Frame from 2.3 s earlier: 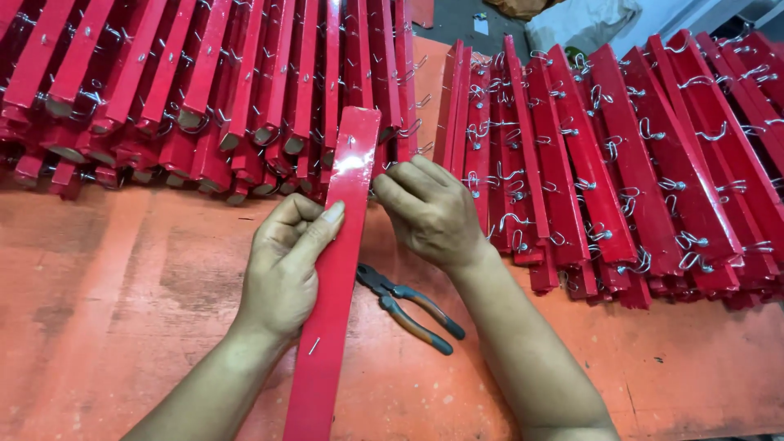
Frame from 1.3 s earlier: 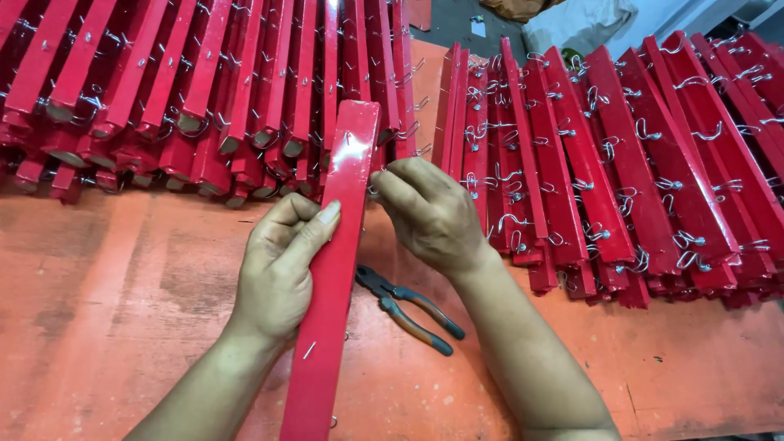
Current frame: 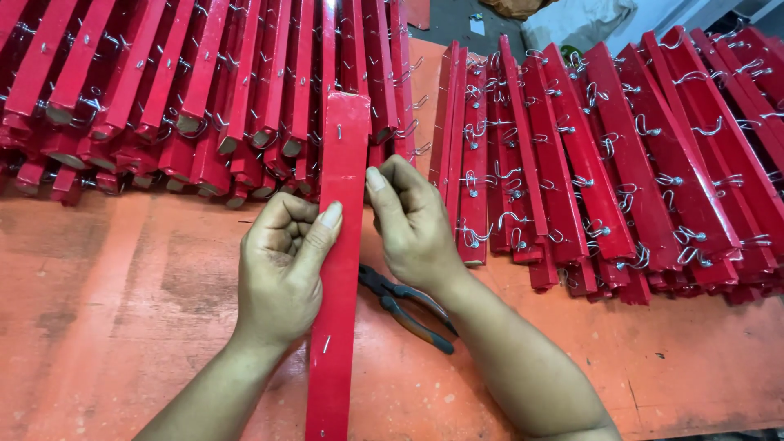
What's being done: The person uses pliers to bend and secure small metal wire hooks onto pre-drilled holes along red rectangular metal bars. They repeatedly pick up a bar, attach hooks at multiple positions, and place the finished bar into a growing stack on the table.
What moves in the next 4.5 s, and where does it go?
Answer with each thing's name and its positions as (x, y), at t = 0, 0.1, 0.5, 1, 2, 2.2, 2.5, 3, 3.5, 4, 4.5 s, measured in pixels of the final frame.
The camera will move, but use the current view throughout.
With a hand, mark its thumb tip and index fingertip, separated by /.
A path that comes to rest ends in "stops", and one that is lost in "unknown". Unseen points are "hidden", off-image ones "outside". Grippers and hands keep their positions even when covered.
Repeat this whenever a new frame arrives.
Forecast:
red bar with wire hooks: (336, 276) (338, 276) (333, 276) (333, 216) (300, 78) (307, 77) (290, 79) (296, 87) (302, 93) (317, 98) (310, 110)
left hand: (333, 212)/(330, 221) (335, 211)/(332, 220) (326, 205)/(322, 217) (292, 72)/(294, 95) (291, 54)/(290, 91) (305, 62)/(294, 97) (275, 47)/(281, 80) (283, 43)/(277, 90) (288, 44)/(277, 92) (308, 61)/(299, 101) (293, 50)/(294, 96)
right hand: (376, 173)/(366, 200) (378, 174)/(367, 204) (382, 165)/(361, 204) (345, 239)/(366, 261) (363, 205)/(374, 233) (364, 198)/(369, 231) (358, 212)/(358, 207) (362, 201)/(377, 231) (363, 209)/(365, 215) (353, 204)/(370, 242) (357, 214)/(365, 232)

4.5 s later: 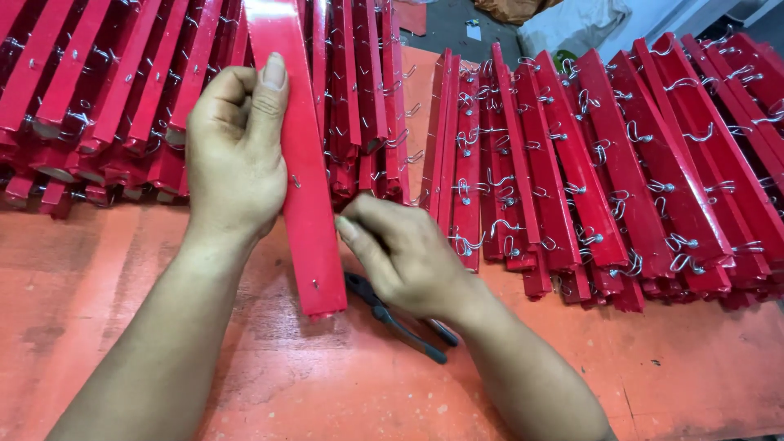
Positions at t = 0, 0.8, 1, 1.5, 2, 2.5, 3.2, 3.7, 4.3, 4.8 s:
red bar with wire hooks: (294, 123) (294, 121) (299, 120) (300, 133) (287, 124) (313, 145) (296, 120) stops
left hand: (277, 64)/(279, 109) (285, 67)/(281, 111) (297, 71)/(285, 107) (291, 71)/(302, 103) (270, 55)/(277, 93) (309, 79)/(315, 116) (280, 61)/(277, 98) (279, 57)/(272, 96) (278, 63)/(277, 97) (274, 56)/(268, 103)
right hand: (343, 226)/(352, 242) (340, 218)/(350, 244) (335, 217)/(353, 248) (339, 240)/(333, 225) (343, 226)/(346, 220) (336, 253)/(344, 242) (337, 211)/(348, 241) (349, 215)/(361, 241) (337, 225)/(343, 247) (347, 213)/(353, 229)

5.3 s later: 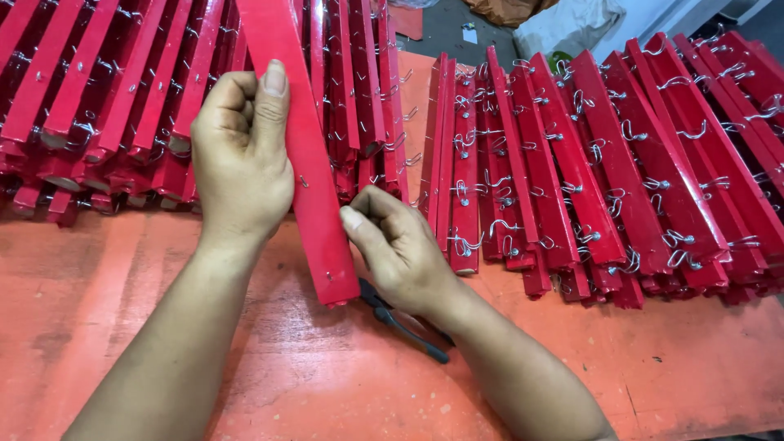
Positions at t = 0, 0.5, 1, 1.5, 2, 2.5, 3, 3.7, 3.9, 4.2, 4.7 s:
red bar with wire hooks: (298, 123) (316, 113) (420, 51) (385, 50) (387, 52) (395, 62) stops
red bar with wire hooks: (513, 145) (513, 145) (513, 145) (513, 145) (513, 145) (513, 145) (535, 147) (529, 155) (501, 198) (474, 223) (466, 214)
left hand: (278, 71)/(275, 117) (296, 86)/(317, 113) (365, 151)/(372, 136) (377, 169)/(381, 155) (380, 175)/(380, 157) (454, 216)/(456, 192) (475, 241)/(480, 214) (460, 201)/(459, 179) (457, 191)/(454, 182) (458, 203)/(447, 197) (457, 201)/(449, 195)
right hand: (345, 212)/(357, 236) (343, 225)/(366, 226) (418, 110)/(437, 119) (386, 91)/(409, 115) (386, 90)/(406, 116) (511, 170)/(532, 169) (520, 169)/(529, 172) (523, 178)/(515, 194) (504, 227)/(482, 241) (466, 264)/(454, 277) (510, 203)/(516, 204)

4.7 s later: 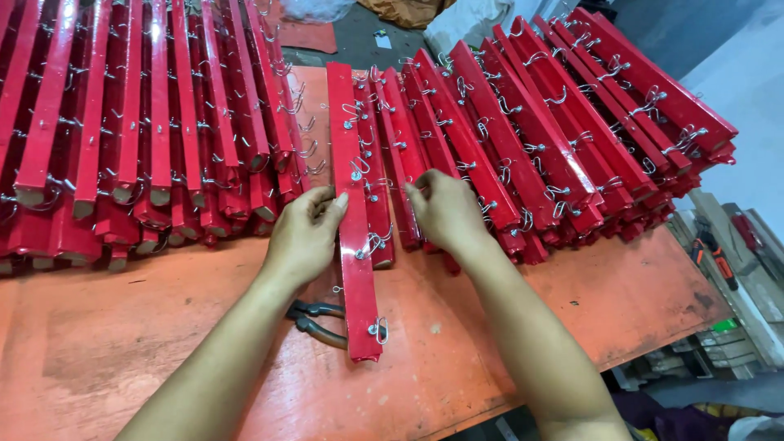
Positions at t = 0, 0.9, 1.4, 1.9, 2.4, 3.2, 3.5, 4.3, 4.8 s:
red bar with wire hooks: (353, 208) (412, 188) (423, 190) (425, 188) (426, 188) (413, 173) stops
left hand: (350, 199)/(346, 194) (357, 222)/(336, 207) (361, 231)/(343, 232) (361, 225)/(336, 214) (349, 216)/(342, 216) (343, 226)/(335, 217) (344, 229)/(334, 213) (352, 229)/(335, 213) (351, 230)/(344, 212)
right hand: (408, 191)/(417, 191) (417, 191)/(427, 193) (429, 195)/(438, 196) (431, 191)/(439, 189) (431, 176)/(440, 176) (343, 157)/(358, 153) (352, 153)/(359, 155) (357, 151)/(360, 157) (357, 142)/(359, 149)

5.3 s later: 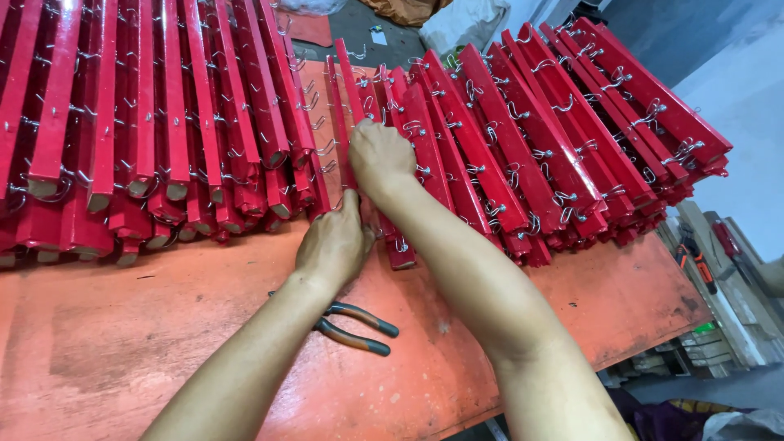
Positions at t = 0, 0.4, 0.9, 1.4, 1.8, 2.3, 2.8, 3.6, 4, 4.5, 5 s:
red bar with wire hooks: (363, 135) (359, 123) (381, 104) (317, 182) (319, 223) (369, 249) (353, 273) (308, 320) (306, 327) (304, 339) (300, 345)
left hand: (364, 230)/(356, 211) (365, 227)/(354, 203) (385, 203)/(380, 182) (333, 184)/(332, 174) (290, 220)/(294, 233) (374, 308)/(350, 281) (312, 229)/(293, 192) (221, 193)/(230, 171) (139, 157)/(239, 161) (213, 177)/(262, 144) (303, 226)/(289, 167)
right hand: (372, 139)/(372, 142) (366, 137)/(377, 132) (419, 137)/(423, 132) (414, 209)/(404, 184) (388, 232)/(377, 221) (377, 213)/(366, 216) (355, 254)/(335, 252) (302, 335)/(282, 298) (299, 352)/(282, 309) (296, 378)/(293, 342) (286, 404)/(284, 354)

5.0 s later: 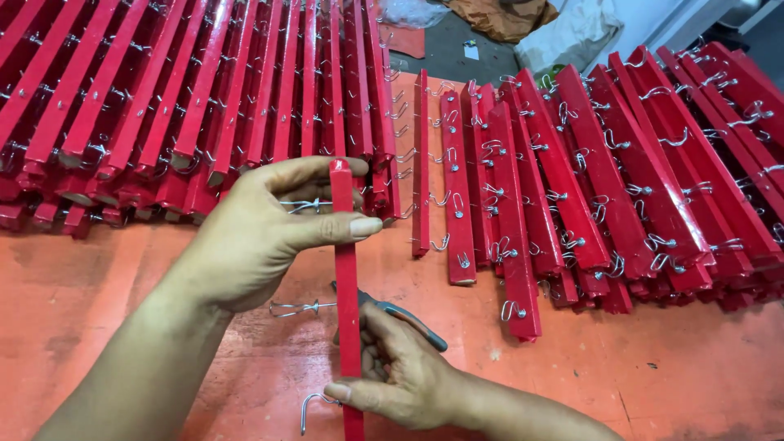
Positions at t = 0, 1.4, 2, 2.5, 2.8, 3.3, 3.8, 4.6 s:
red bar with wire hooks: (349, 337) (321, 326) (316, 341) (313, 341) (317, 341) (323, 324) (345, 325) (362, 321)
pliers with gray-orange handles: (392, 317) (382, 316) (417, 266) (408, 238) (415, 236) (362, 276) (381, 300) (392, 296)
left hand: (371, 227)/(367, 171) (336, 220)/(328, 179) (336, 232)/(335, 187) (336, 235)/(331, 194) (343, 234)/(338, 194) (345, 209)/(333, 183) (337, 188)/(332, 142) (351, 322)/(348, 239)
right hand: (328, 389)/(333, 342) (366, 364)/(387, 309) (419, 295)/(392, 274) (430, 254)/(434, 283) (427, 245)/(454, 271) (380, 250)/(364, 313) (363, 343)/(374, 322) (364, 354)/(364, 321)

